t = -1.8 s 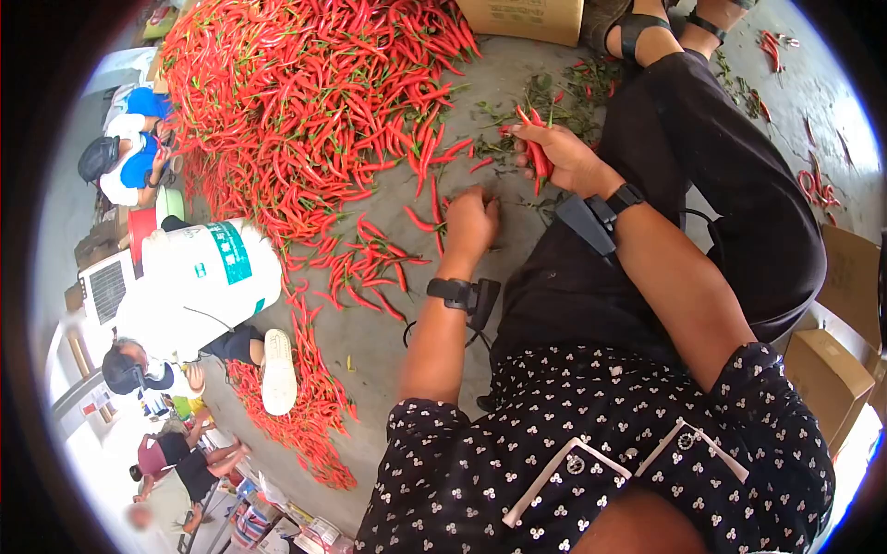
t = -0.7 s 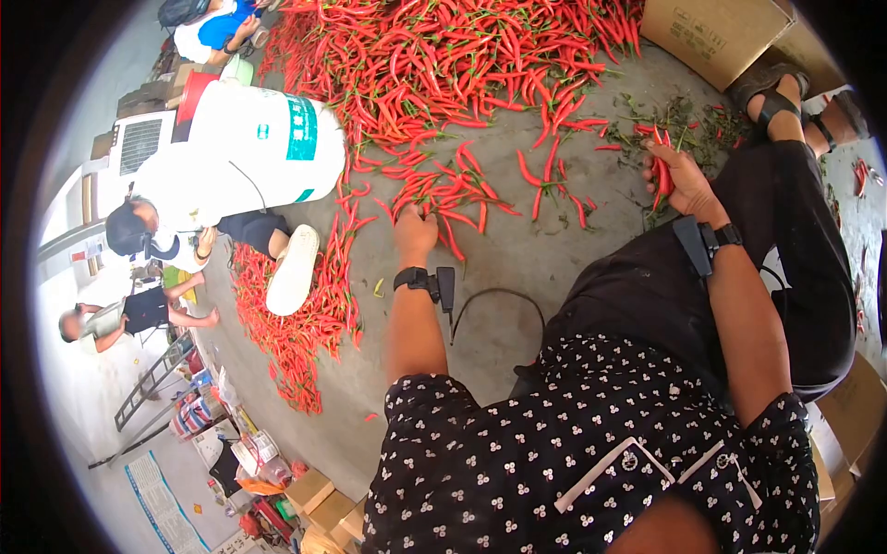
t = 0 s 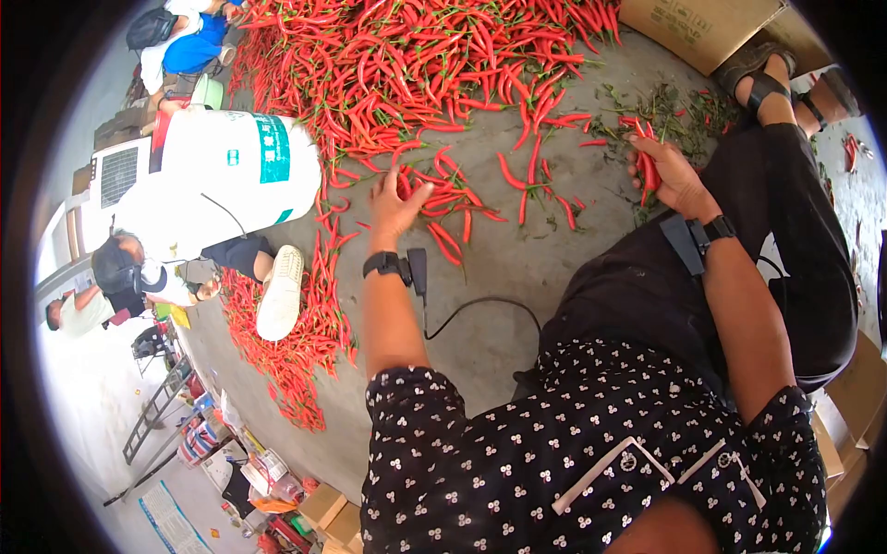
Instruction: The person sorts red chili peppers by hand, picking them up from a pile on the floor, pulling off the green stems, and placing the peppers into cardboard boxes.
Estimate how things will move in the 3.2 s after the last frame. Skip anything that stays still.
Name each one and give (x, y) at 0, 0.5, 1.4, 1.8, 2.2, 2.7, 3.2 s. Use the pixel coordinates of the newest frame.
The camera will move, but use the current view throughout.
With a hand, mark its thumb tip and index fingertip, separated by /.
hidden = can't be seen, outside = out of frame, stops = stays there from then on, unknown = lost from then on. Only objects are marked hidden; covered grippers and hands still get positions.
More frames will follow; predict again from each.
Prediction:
bunch of red chili peppers: (647, 166) (602, 179) (629, 179) (628, 178) (628, 176) (626, 172) (629, 168)
handful of red chili peppers: (441, 198) (438, 196) (433, 199) (433, 199) (454, 171) (442, 162) (472, 153)
left hand: (430, 189)/(394, 166) (475, 236)/(463, 232) (416, 248)/(401, 249) (398, 217)/(379, 209) (482, 180)/(439, 152) (455, 167)/(435, 144) (483, 164)/(472, 140)
right hand: (633, 137)/(631, 147) (583, 153)/(575, 158) (614, 156)/(612, 163) (613, 155)/(612, 163) (613, 154)/(611, 160) (612, 150)/(614, 156) (616, 149)/(615, 154)

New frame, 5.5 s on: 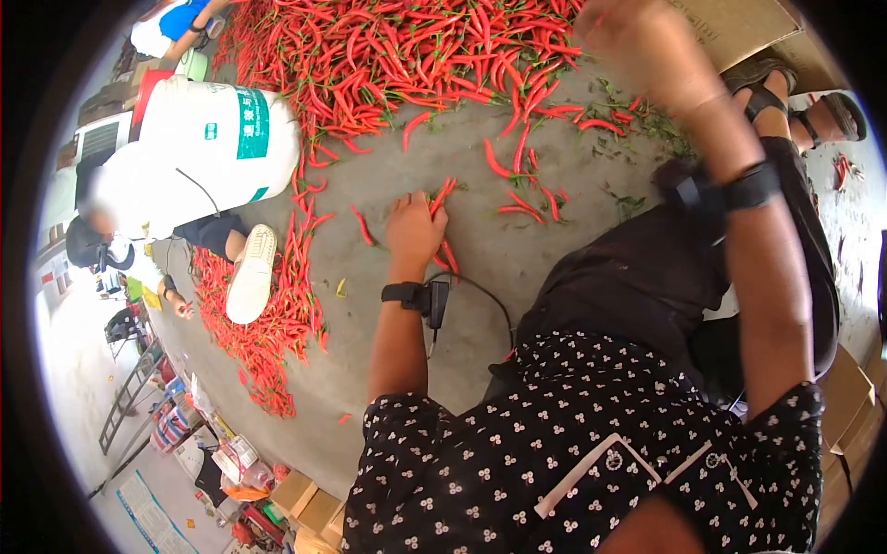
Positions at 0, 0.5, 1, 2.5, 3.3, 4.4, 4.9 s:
handful of red chili peppers: (439, 208) (383, 227) (356, 218) hidden hidden hidden hidden
bunch of red chili peppers: hidden hidden hidden (517, 140) (651, 147) (626, 154) (717, 92)
left hand: (438, 213)/(423, 202) (372, 209)/(373, 208) (367, 217)/(358, 221) (524, 160)/(507, 143) (649, 166)/(643, 137) (572, 164)/(550, 141) (587, 123)/(584, 102)
right hand: (597, 31)/(587, 24) (524, 212)/(523, 207) (593, 148)/(579, 136) (599, 143)/(600, 151) (642, 119)/(636, 118) (615, 140)/(609, 139) (707, 73)/(707, 64)

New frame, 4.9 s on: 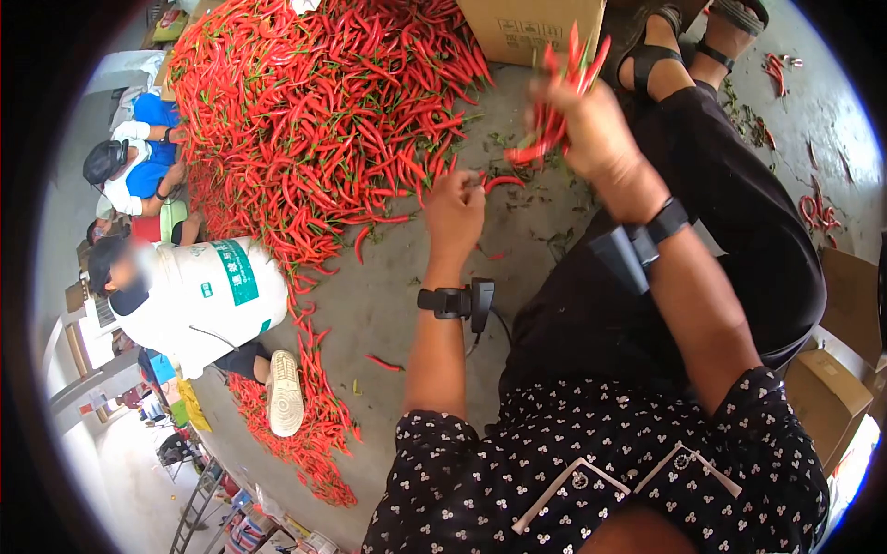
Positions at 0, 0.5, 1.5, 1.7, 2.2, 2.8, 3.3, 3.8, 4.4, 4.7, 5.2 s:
handful of red chili peppers: hidden hidden (450, 199) (455, 177) (441, 189) (487, 223) (459, 244) (461, 241) (425, 23) hidden hidden

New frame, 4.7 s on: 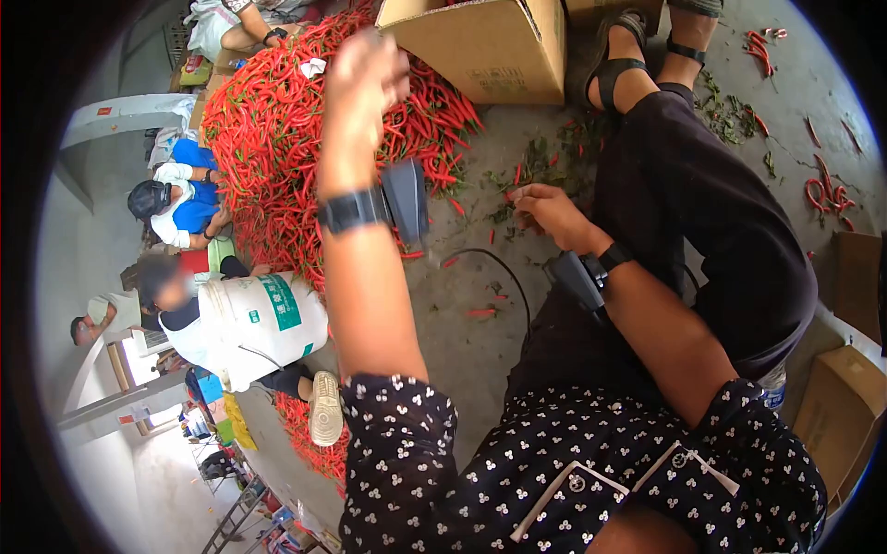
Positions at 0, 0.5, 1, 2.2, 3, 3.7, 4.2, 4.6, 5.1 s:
small red chili pepper: (456, 206) (458, 204) (491, 225) hidden hidden hidden hidden hidden hidden
left hand: (387, 46)/(389, 45) (460, 209)/(453, 214) (499, 227)/(490, 228) (510, 219)/(511, 217) (320, 402)/(320, 409) (360, 326)/(346, 329) (367, 271)/(342, 275) (359, 341)/(343, 348) (329, 317)/(325, 325)
right hand: (519, 199)/(515, 202) (518, 198)/(515, 202) (550, 176)/(547, 174) (549, 188)/(548, 187) (564, 189)/(560, 189) (556, 201)/(561, 201) (544, 201)/(546, 203) stops

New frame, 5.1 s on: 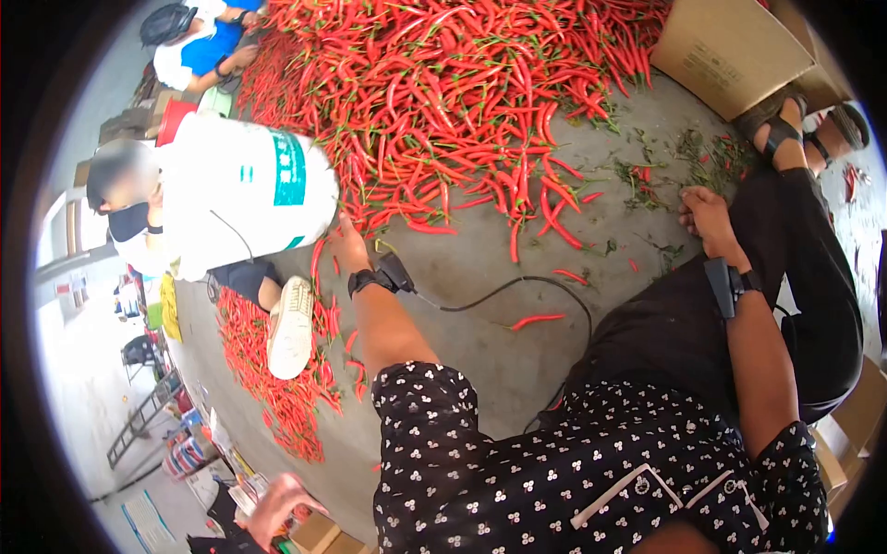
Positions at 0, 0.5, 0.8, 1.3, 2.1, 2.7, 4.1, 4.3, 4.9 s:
bunch of red chili peppers: hidden hidden hidden hidden hidden hidden (556, 175) (580, 216) (599, 179)
left hand: (349, 207)/(333, 217) (530, 230)/(492, 189) (552, 351)/(558, 330) (561, 200)/(562, 190) (169, 210)/(139, 213) (597, 310)/(590, 299) (571, 202)/(561, 184) (584, 222)/(585, 208) (613, 186)/(586, 169)
right hand: (687, 195)/(680, 195) (680, 190)/(675, 190) (643, 179)/(635, 178) (658, 196)/(649, 195) (651, 205)/(644, 210) (649, 207)/(640, 206) (646, 209)/(637, 206) (647, 210)/(637, 208) (642, 212)/(634, 218)

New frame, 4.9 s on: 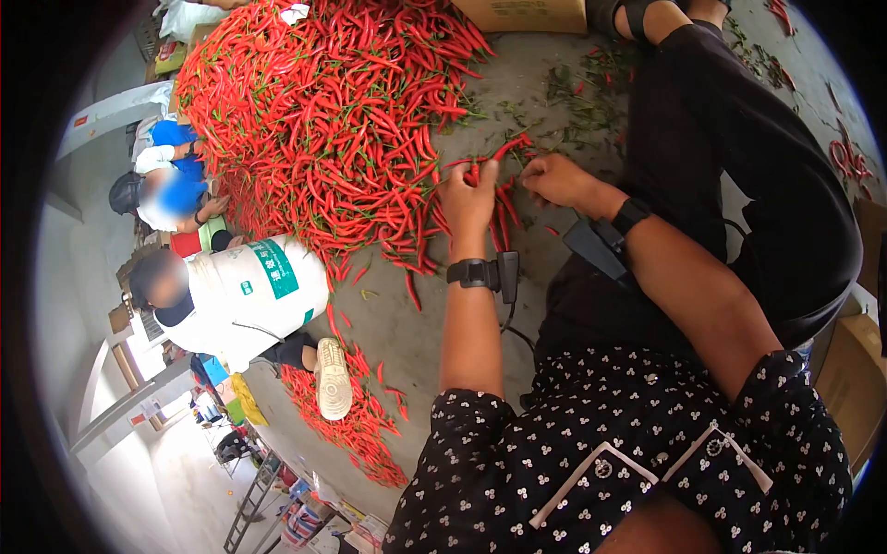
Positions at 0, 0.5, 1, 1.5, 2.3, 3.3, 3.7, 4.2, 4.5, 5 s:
bunch of red chili peppers: (478, 172) (497, 172) (535, 161) (531, 170) (553, 166) (541, 176) (536, 167) stops
left hand: (490, 172)/(466, 168) (511, 183)/(491, 166) (533, 190)/(517, 142) (494, 164)/(486, 154) (528, 235)/(515, 227) (510, 231)/(495, 229) (519, 180)/(507, 172) (490, 177)/(482, 170) (511, 167)/(505, 147) (445, 187)/(429, 176)
right hand: (525, 180)/(525, 188) (506, 165)/(504, 167) (524, 149)/(514, 141) (517, 178)/(500, 171) (541, 127)/(536, 132) (519, 175)/(520, 172) (514, 165)/(517, 170) (519, 155)/(522, 158) stops

